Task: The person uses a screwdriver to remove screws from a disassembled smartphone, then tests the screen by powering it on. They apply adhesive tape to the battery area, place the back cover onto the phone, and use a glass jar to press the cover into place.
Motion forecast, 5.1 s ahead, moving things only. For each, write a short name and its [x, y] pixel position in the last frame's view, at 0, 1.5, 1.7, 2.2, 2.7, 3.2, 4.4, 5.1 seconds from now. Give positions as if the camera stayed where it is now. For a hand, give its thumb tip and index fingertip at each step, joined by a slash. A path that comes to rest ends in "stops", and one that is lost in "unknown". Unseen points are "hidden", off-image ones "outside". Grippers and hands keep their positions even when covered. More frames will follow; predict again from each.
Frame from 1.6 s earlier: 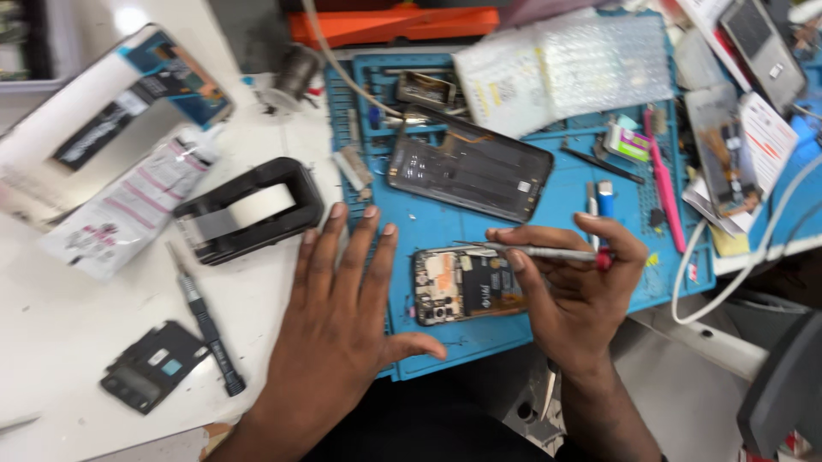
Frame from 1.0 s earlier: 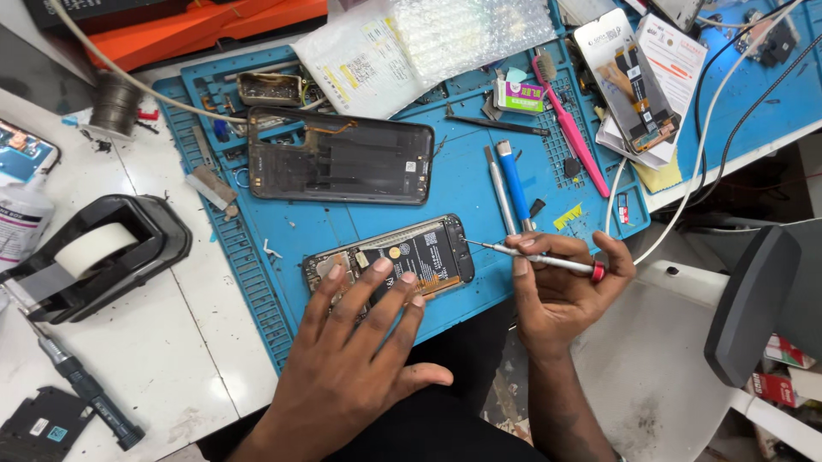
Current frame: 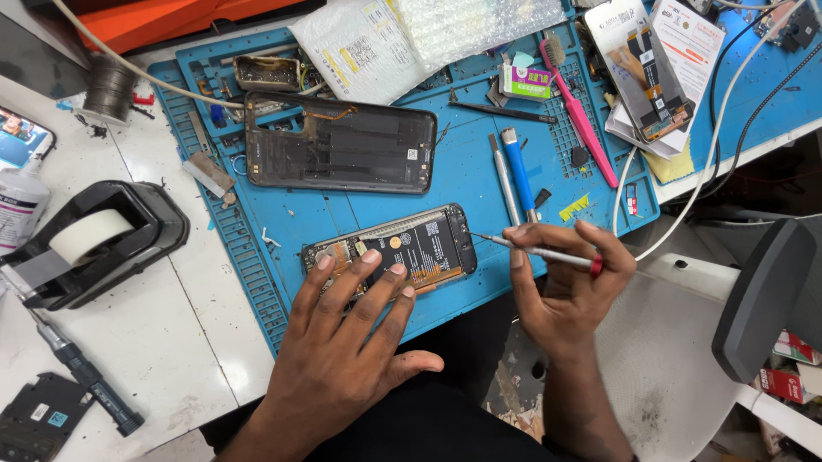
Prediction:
silver screwdriver with red cap: [543, 253] [525, 223] [522, 216] [512, 208] [394, 211] [375, 214] [548, 237] [552, 237]
left hand: [440, 372]/[402, 302] [300, 307]/[253, 251] [297, 308]/[252, 253] [295, 302]/[261, 246] [305, 306]/[260, 243] [300, 303]/[257, 246] [294, 307]/[248, 250] [296, 305]/[250, 249]
right hand: [514, 248]/[577, 222] [499, 226]/[535, 208] [506, 226]/[533, 201] [479, 215]/[528, 154] [380, 227]/[389, 162] [362, 229]/[369, 170] [525, 241]/[585, 205] [530, 239]/[592, 205]

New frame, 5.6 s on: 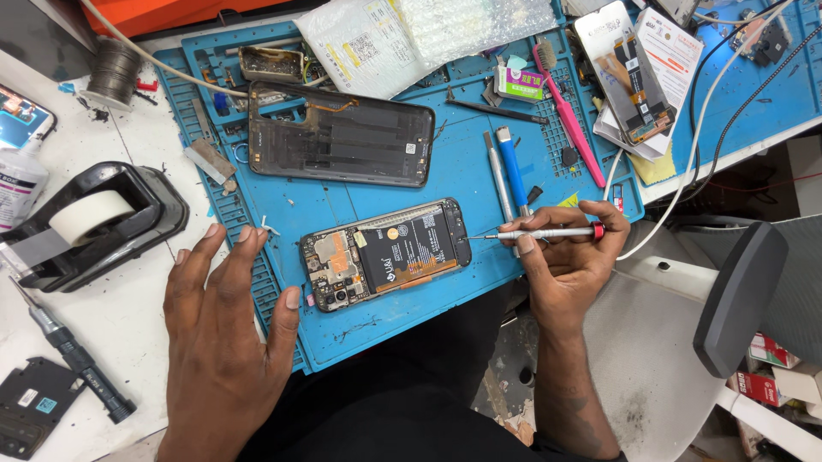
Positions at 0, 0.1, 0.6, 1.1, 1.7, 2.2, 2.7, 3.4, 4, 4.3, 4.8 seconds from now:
silver screwdriver with red cap: [543, 234] [541, 234] [538, 235] [534, 246] [537, 242] [537, 243] [535, 241] [513, 221] [511, 227] [519, 220] [520, 216]
left hand: [293, 296]/[249, 237] [294, 299]/[249, 237] [395, 313]/[394, 264] [380, 310]/[376, 262] [318, 318]/[308, 278] [320, 317]/[308, 278] [320, 317]/[308, 278] [316, 312]/[300, 266] [312, 311]/[288, 261] [272, 303]/[250, 256] [275, 297]/[246, 251]
right hand: [522, 236]/[580, 202] [522, 236]/[580, 202] [519, 237]/[578, 204] [504, 246]/[560, 219] [514, 246]/[564, 211] [513, 244]/[567, 213] [511, 245]/[563, 211] [483, 224]/[521, 194] [492, 221]/[523, 205] [497, 221]/[532, 208] [504, 216]/[532, 197]

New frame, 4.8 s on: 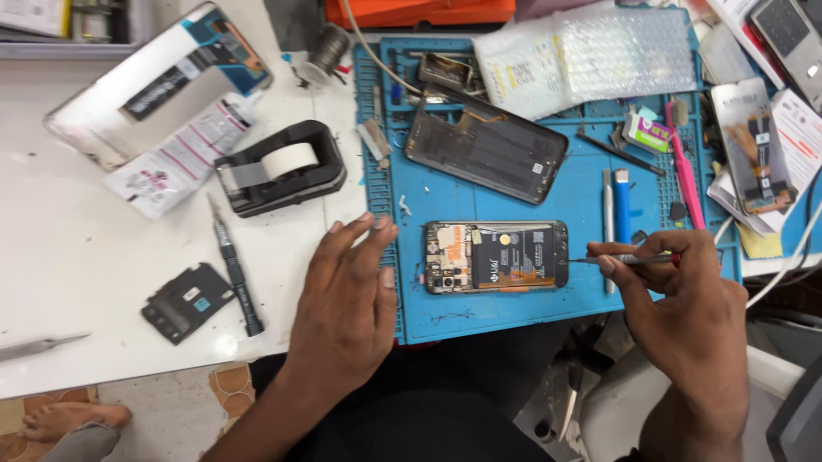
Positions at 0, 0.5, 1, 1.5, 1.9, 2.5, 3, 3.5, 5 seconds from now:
silver screwdriver with red cap: [629, 259] [598, 176] [528, 212] [557, 238] [527, 283] [498, 324] [564, 450] [557, 449] [601, 383]
opened smartphone with exposed battery: [496, 257] [496, 257] [496, 258] [503, 272] [478, 346] [450, 418] [484, 414] [475, 403] [453, 331]
left hand: [391, 272]/[387, 225] [400, 278]/[394, 230] [400, 277]/[394, 230] [397, 277]/[390, 230] [457, 352]/[469, 261] [439, 426]/[428, 392] outside/[465, 461] [461, 439]/[474, 426] [441, 324]/[444, 293]
right hand: [611, 256]/[649, 244] [586, 193]/[594, 171] [507, 291]/[526, 204] [540, 275]/[533, 240] [514, 335]/[482, 302] [500, 370]/[445, 329] [489, 364]/[508, 360] [492, 358]/[509, 355] [495, 363]/[496, 348]

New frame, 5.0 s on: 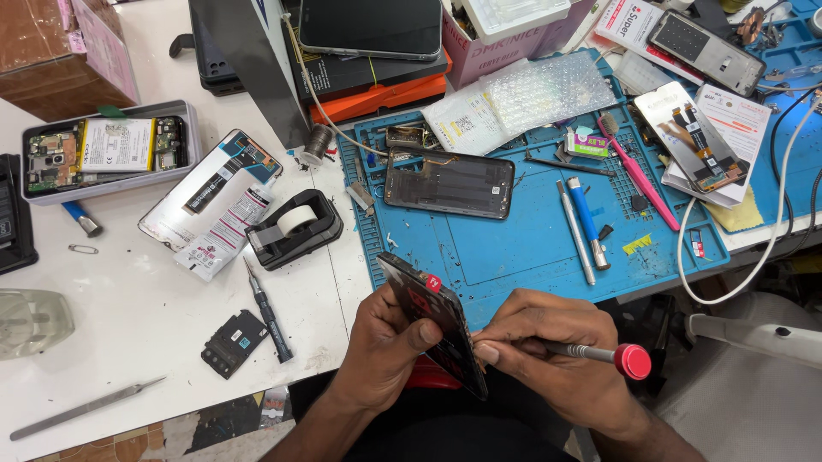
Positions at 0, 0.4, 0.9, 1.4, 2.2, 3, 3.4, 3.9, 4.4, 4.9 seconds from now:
silver screwdriver with red cap: [575, 350] [572, 345] [579, 327] [557, 326] [548, 295] [549, 297] [518, 318] [515, 312] [509, 347] [505, 348]
opened smartphone with exposed battery: [437, 325] [437, 319] [445, 316] [436, 281] [444, 261] [450, 258] [437, 251] stops
left hand: [430, 324]/[437, 304] [433, 319]/[440, 304] [443, 311]/[451, 298] [430, 264]/[438, 269] [421, 241]/[441, 246] [424, 252]/[441, 248] [416, 250]/[433, 239] [414, 249]/[430, 237] [412, 251]/[428, 246] [408, 252]/[429, 249]
right hand: [483, 351]/[480, 337] [483, 345]/[481, 335] [491, 329]/[489, 326] [483, 329]/[488, 285] [486, 278]/[507, 231] [484, 286]/[483, 262] [455, 319]/[514, 232] [456, 314]/[512, 229] [469, 310]/[471, 272] [462, 319]/[465, 272]

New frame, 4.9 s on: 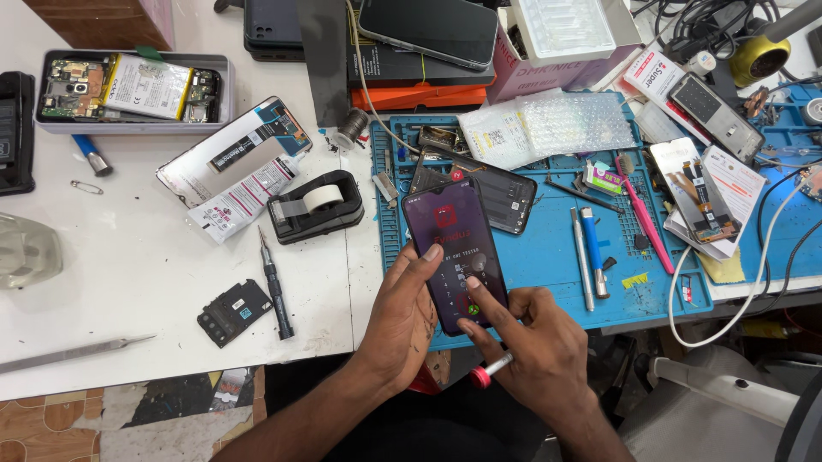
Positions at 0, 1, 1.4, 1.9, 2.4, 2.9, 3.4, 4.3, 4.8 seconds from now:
silver screwdriver with red cap: [503, 361] [597, 342] [602, 344] [598, 340] [587, 355] [571, 373] [537, 335] [588, 334] [695, 301]
opened smartphone with exposed battery: [456, 255] [463, 314] [463, 315] [464, 316] [460, 306] [493, 304] [485, 279] [482, 282] [469, 285]
left hand: [430, 251]/[445, 252] [462, 296]/[466, 292] [461, 301]/[468, 295] [465, 301]/[471, 295] [456, 303]/[462, 292] [426, 302]/[421, 242] [456, 327]/[429, 243] [453, 325]/[437, 245] [446, 332]/[443, 256]
right hand: [464, 326]/[476, 281] [508, 330]/[503, 326] [508, 333]/[505, 333] [508, 332]/[505, 332] [495, 352]/[499, 321] [538, 328]/[546, 305] [530, 297]/[518, 281] [542, 323]/[541, 295] [665, 314]/[666, 289]

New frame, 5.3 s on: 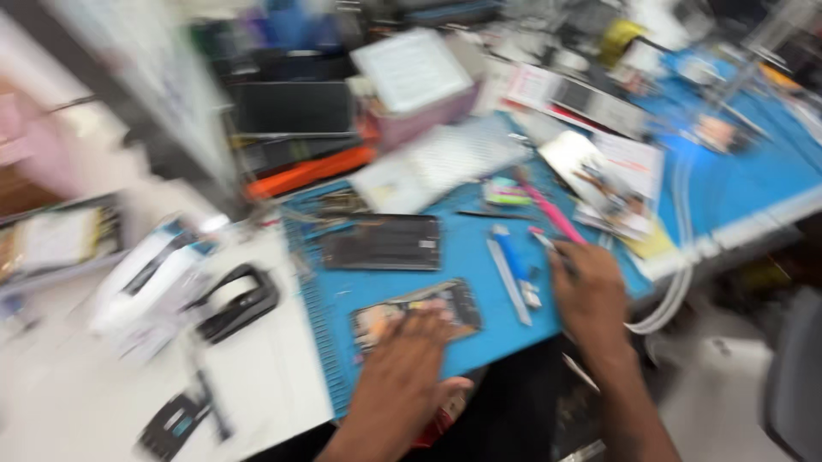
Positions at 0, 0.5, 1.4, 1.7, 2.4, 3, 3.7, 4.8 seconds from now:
black tape dispenser: [235, 303] [235, 303] [235, 303] [241, 301] [255, 296] [239, 304] stops
strip of clear adhesive tape: hidden hidden hidden [273, 297] [288, 312] [325, 366] [455, 386] [458, 317]
left hand: [469, 391]/[442, 319] [416, 377]/[405, 324] [268, 357]/[207, 304] [283, 350]/[218, 283] [281, 345]/[233, 268] [269, 348]/[223, 293] [445, 391]/[437, 392] [460, 357]/[451, 318]
right hand: [553, 258]/[559, 247] [512, 207]/[519, 213] [275, 253]/[255, 226] [281, 286]/[297, 300] [298, 322]/[315, 332] [332, 348]/[338, 370] [487, 384]/[473, 375] [469, 318]/[475, 327]

